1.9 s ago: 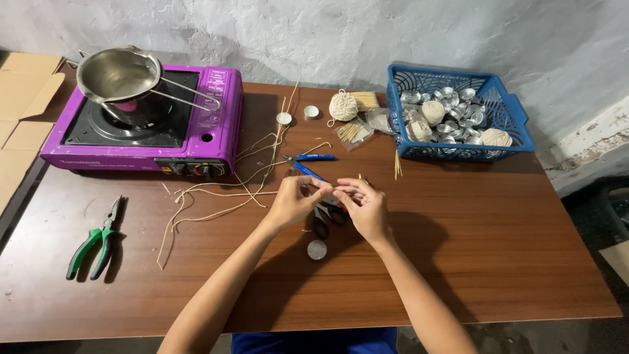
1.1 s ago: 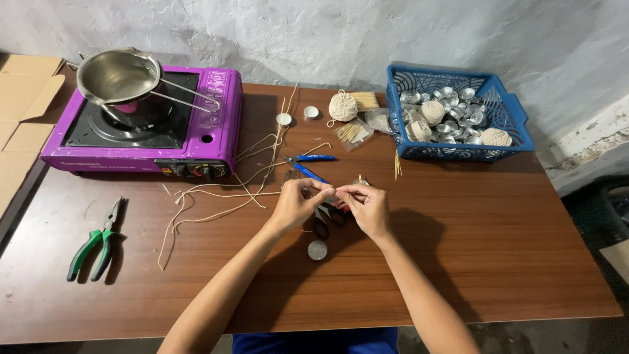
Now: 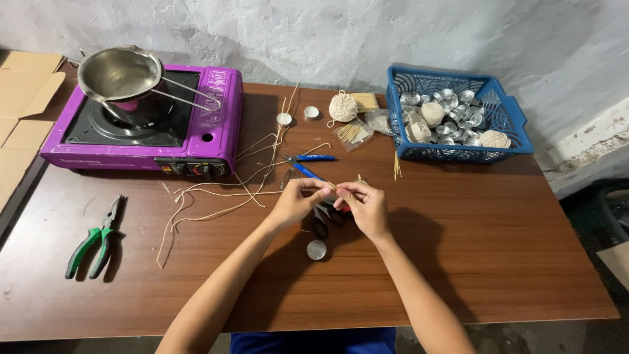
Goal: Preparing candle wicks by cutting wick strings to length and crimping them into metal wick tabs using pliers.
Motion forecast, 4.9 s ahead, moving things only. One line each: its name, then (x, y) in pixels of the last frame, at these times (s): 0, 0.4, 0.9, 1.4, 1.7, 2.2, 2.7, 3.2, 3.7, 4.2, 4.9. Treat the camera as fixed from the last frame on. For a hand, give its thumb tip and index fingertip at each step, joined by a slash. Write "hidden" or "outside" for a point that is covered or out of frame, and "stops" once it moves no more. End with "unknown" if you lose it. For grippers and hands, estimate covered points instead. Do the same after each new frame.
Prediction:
pair of wooden toothpicks: (333, 186) (334, 192) (333, 190) (334, 186) (330, 184) (319, 172) (329, 180) (332, 183) (331, 181) (334, 179) (337, 179)
left hand: (334, 190)/(335, 185) (335, 192)/(334, 187) (336, 191)/(333, 191) (338, 189)/(337, 183) (330, 182)/(330, 182) (316, 176)/(319, 172) (323, 183)/(323, 170) (327, 186)/(320, 173) (327, 186)/(316, 170) (328, 178)/(329, 171) (316, 177)/(326, 175)
right hand: (339, 189)/(336, 188) (335, 194)/(333, 192) (335, 192)/(334, 190) (336, 189)/(335, 187) (331, 188)/(331, 183) (353, 226)/(362, 218) (354, 224)/(366, 225) (352, 216)/(351, 225) (344, 212)/(350, 226) (348, 209)/(348, 219) (352, 207)/(350, 216)

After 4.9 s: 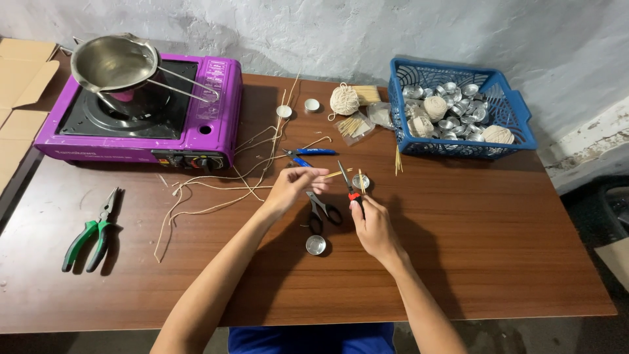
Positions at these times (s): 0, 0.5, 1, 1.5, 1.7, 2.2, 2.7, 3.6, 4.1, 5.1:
pair of wooden toothpicks: (338, 173) (337, 175) (340, 175) (340, 174) (339, 173) (332, 177) (330, 179) (329, 180) (327, 181) (332, 179)
short piece of wick: (305, 225) (305, 225) (303, 225) (310, 179) (319, 171) hidden hidden hidden hidden hidden
left hand: (317, 171)/(327, 169) (329, 182)/(330, 176) (299, 230)/(298, 219) (308, 184)/(306, 181) (317, 172)/(318, 172) (320, 180)/(320, 182) (319, 182)/(315, 176) (316, 184)/(319, 178) (315, 185)/(315, 180) (315, 188)/(318, 183)
right hand: (353, 202)/(351, 211) (351, 204)/(350, 215) (356, 203)/(354, 213) (356, 203)/(351, 214) (357, 202)/(347, 214) (352, 203)/(340, 220) (351, 204)/(340, 223) (350, 206)/(340, 223) (348, 208)/(339, 226) (349, 209)/(343, 219)

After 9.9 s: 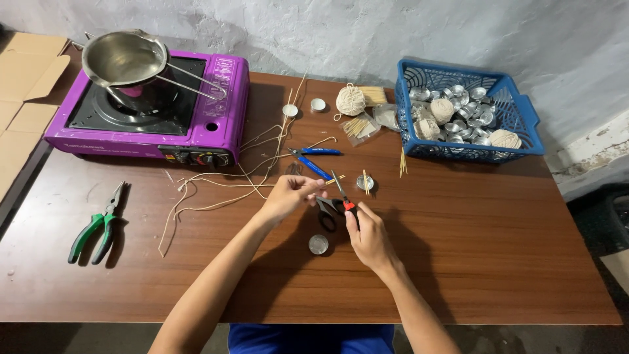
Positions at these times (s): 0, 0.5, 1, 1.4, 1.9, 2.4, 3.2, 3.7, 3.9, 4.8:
left hand: (327, 182)/(328, 188) (327, 190)/(327, 182) (325, 189)/(326, 184) (324, 188)/(326, 182) (322, 186)/(324, 184) (316, 183)/(318, 181) (314, 183)/(315, 183) (314, 184)/(316, 182) (316, 184)/(316, 182) (321, 187)/(319, 189)

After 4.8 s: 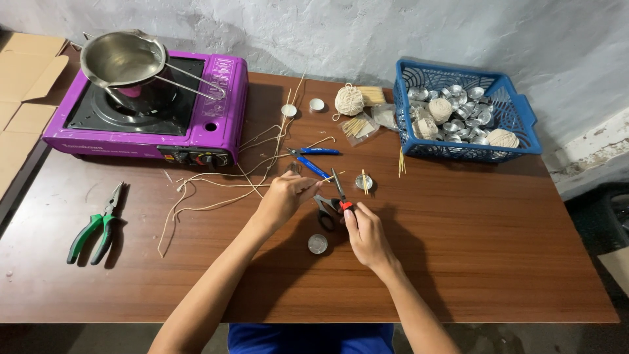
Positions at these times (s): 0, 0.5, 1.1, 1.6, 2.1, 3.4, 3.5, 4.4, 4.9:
left hand: (320, 187)/(319, 189) (321, 186)/(322, 188) (322, 184)/(324, 185) (323, 185)/(322, 190) (323, 185)/(324, 188) (325, 185)/(324, 175) (327, 192)/(329, 181) (316, 176)/(319, 173) (317, 180)/(318, 177)
right hand: (347, 210)/(344, 223) (348, 210)/(343, 223) (349, 211)/(345, 221) (352, 210)/(348, 225) (351, 210)/(344, 220) (350, 209)/(345, 219) (352, 210)/(345, 218) stops

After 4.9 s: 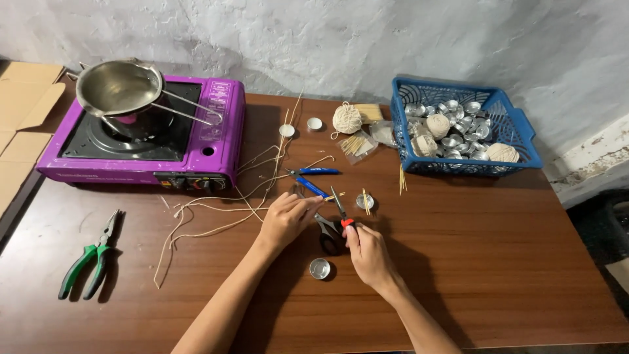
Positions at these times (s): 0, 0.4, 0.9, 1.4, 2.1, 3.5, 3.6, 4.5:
red and black needle-nose pliers: (348, 223) (350, 221) (347, 222) (349, 222) (373, 230) (388, 258) stops
pair of wooden toothpicks: (333, 197) (329, 190) (333, 194) (332, 195) (310, 180) (325, 195) (326, 196) (338, 203)
left hand: (318, 204)/(319, 201) (318, 199)/(317, 194) (324, 199)/(325, 204) (326, 199)/(326, 205) (304, 186)/(306, 188) (315, 199)/(316, 201) (315, 199)/(316, 200) (328, 206)/(328, 205)
right hand: (350, 227)/(345, 238) (354, 224)/(345, 237) (349, 226)/(348, 240) (349, 228)/(346, 237) (374, 239)/(376, 247) unknown

